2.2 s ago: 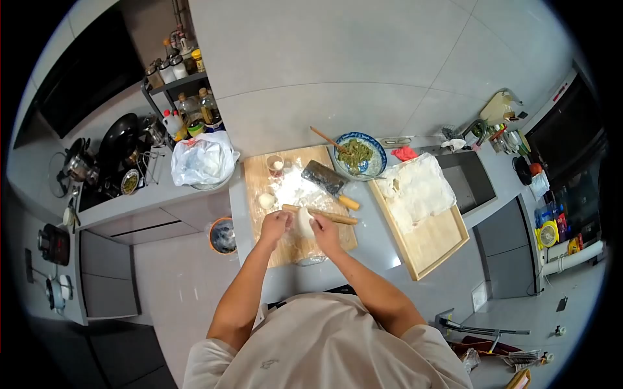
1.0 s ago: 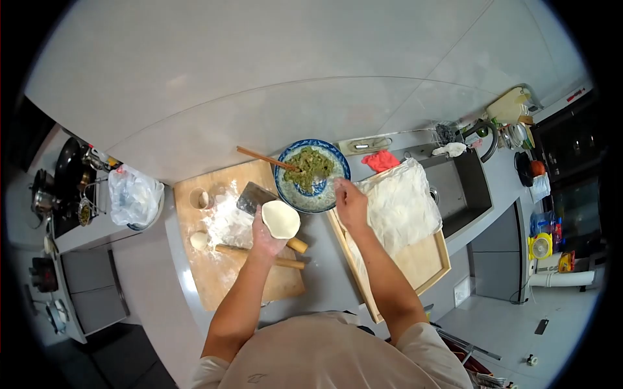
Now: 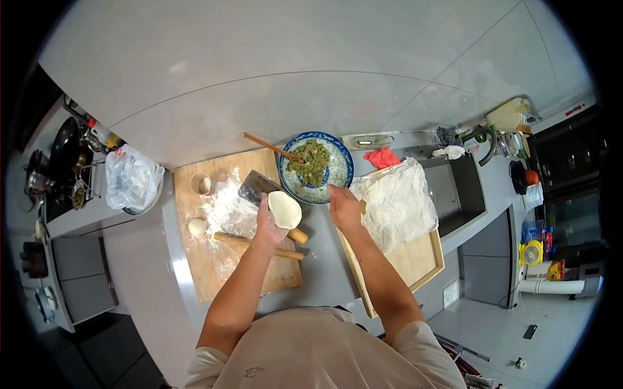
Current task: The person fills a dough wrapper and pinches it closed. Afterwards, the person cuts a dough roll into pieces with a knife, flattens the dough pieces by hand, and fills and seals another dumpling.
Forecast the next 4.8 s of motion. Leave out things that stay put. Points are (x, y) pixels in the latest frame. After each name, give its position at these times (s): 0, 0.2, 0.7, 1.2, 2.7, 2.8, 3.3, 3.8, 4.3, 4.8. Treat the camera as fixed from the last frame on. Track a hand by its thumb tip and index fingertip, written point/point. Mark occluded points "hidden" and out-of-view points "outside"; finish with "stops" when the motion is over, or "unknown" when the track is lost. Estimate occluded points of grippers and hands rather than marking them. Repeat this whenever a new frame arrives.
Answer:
round dough wrapper: (284, 210) (285, 209) (285, 206) (287, 201) (278, 198) (275, 201) (278, 196) (269, 214) (250, 226) (255, 232)
metal spoon: (324, 182) (311, 190) (326, 186) (304, 198) (284, 209) (281, 211) (307, 184) (276, 224) (254, 243) (259, 252)
left hand: (265, 194)/(283, 191) (266, 193)/(284, 190) (266, 189)/(285, 186) (269, 180)/(288, 179) (264, 179)/(280, 179) (260, 182)/(276, 182) (265, 177)/(280, 178) (253, 197)/(270, 195) (230, 211)/(250, 204) (234, 216)/(253, 211)
right hand: (332, 194)/(330, 186) (323, 201)/(320, 193) (340, 203)/(338, 196) (318, 217)/(316, 208) (297, 229)/(292, 217) (294, 233)/(288, 222) (319, 195)/(317, 186) (289, 246)/(284, 235) (274, 270)/(264, 261) (278, 282)/(269, 274)

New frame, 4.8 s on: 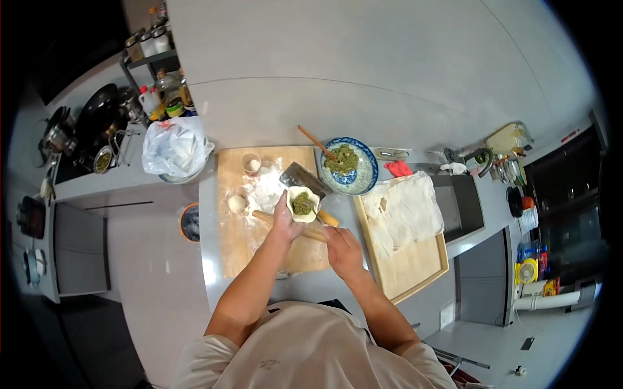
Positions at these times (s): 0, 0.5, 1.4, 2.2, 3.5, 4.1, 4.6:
round dough wrapper: (303, 204) (321, 192) (305, 183) (320, 174) (292, 167) (276, 179) (309, 179)
metal spoon: (314, 213) (351, 186) hidden (343, 188) stops
pair of wooden chopsticks: (317, 142) (317, 142) (313, 139) (374, 171) (322, 199) (289, 160) (284, 162)
left hand: (286, 189)/(304, 186) (307, 177)/(323, 175) (291, 169)/(306, 167) (303, 161)/(320, 157) (271, 161)/(287, 152) (258, 173)/(268, 163) (292, 166)/(307, 162)
right hand: (330, 238)/(327, 227) (367, 199)/(366, 191) (318, 138)/(321, 131) (388, 168)/(386, 166) (342, 230)/(340, 226) (306, 156)/(302, 158) (352, 195)/(352, 184)

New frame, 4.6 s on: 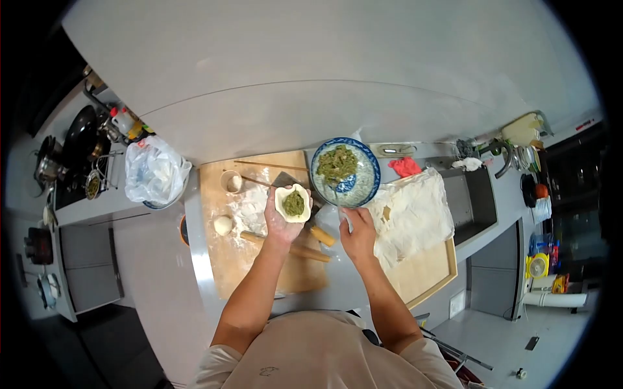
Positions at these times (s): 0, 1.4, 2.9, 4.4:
round dough wrapper: (293, 203) (303, 198) (298, 226) (303, 213)
metal spoon: (338, 203) (311, 208) (346, 208) (343, 202)
left hand: (273, 188)/(290, 184) (284, 184)/(301, 179) (279, 209)/(296, 204) (281, 196)/(300, 193)
right hand: (345, 220)/(344, 207) (326, 235)/(321, 225) (362, 238)/(361, 227) (349, 219)/(348, 211)

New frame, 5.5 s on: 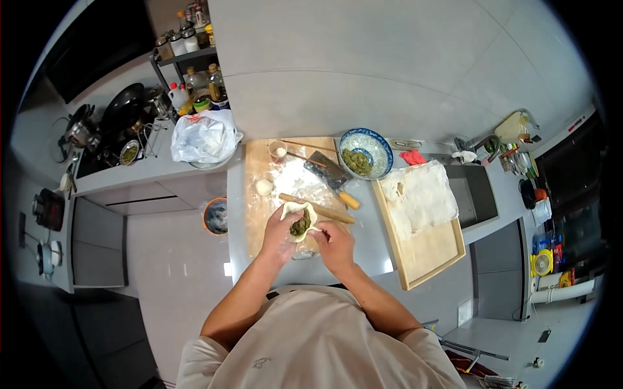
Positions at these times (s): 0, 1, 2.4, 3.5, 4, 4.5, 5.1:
round dough wrapper: (299, 222) (325, 234) (326, 222) (327, 225) (327, 217) (330, 216) (331, 213)
left hand: (301, 213)/(302, 203) (328, 228)/(334, 217) (326, 220)/(325, 209) (328, 226)/(335, 220) (330, 216)/(331, 203) (330, 218)/(336, 207) (321, 199)/(333, 197)
right hand: (309, 232)/(316, 226) (335, 235)/(340, 227) (339, 225)/(343, 222) (338, 231)/(338, 224) (335, 224)/(338, 217) (341, 224)/(343, 215) (342, 220)/(342, 211)

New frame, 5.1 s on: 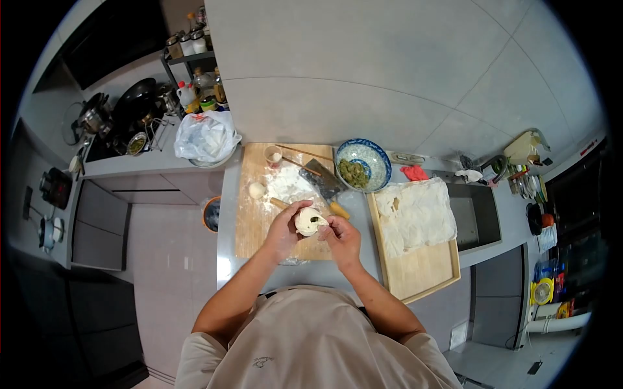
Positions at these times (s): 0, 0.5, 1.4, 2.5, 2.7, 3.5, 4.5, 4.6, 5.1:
round dough wrapper: (310, 222) (307, 224) (300, 221) (264, 207) (261, 202) (275, 210) (279, 225) (280, 226) (283, 230)
left hand: (300, 207)/(314, 206) (289, 201)/(309, 212) (286, 197)/(301, 207) (251, 196)/(258, 197) (249, 191)/(257, 193) (266, 194)/(272, 198) (267, 197)/(283, 210) (264, 197)/(283, 210) (265, 194)/(293, 210)
right hand: (320, 230)/(322, 222) (314, 235)/(313, 226) (309, 232)/(309, 220) (279, 192)/(276, 186) (277, 190)/(272, 185) (284, 213)/(282, 202) (287, 233)/(285, 221) (287, 235)/(284, 220) (292, 233)/(287, 225)

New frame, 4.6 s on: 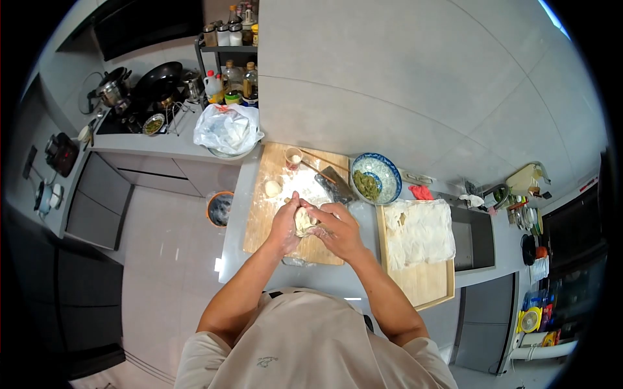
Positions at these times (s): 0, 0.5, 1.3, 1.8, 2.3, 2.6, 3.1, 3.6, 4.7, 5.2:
round dough wrapper: (305, 221) (308, 225) (307, 213) (307, 211) (307, 211) (311, 214) (309, 213) (308, 205) (310, 211) (311, 215)
left hand: (292, 192)/(308, 206) (293, 189)/(317, 207) (285, 195)/(311, 201) (289, 192)/(305, 198) (292, 191)/(307, 196) (303, 192)/(316, 200) (303, 193)/(314, 201) (295, 193)/(311, 183) (304, 192)/(311, 199) (303, 192)/(316, 201)
right hand: (312, 230)/(313, 214) (316, 229)/(314, 220) (311, 222)/(318, 216) (314, 227)/(319, 213) (321, 224)/(322, 211) (324, 227)/(315, 215) (320, 224)/(315, 216) (314, 216)/(323, 210) (322, 214)/(325, 202) (325, 218)/(326, 207)

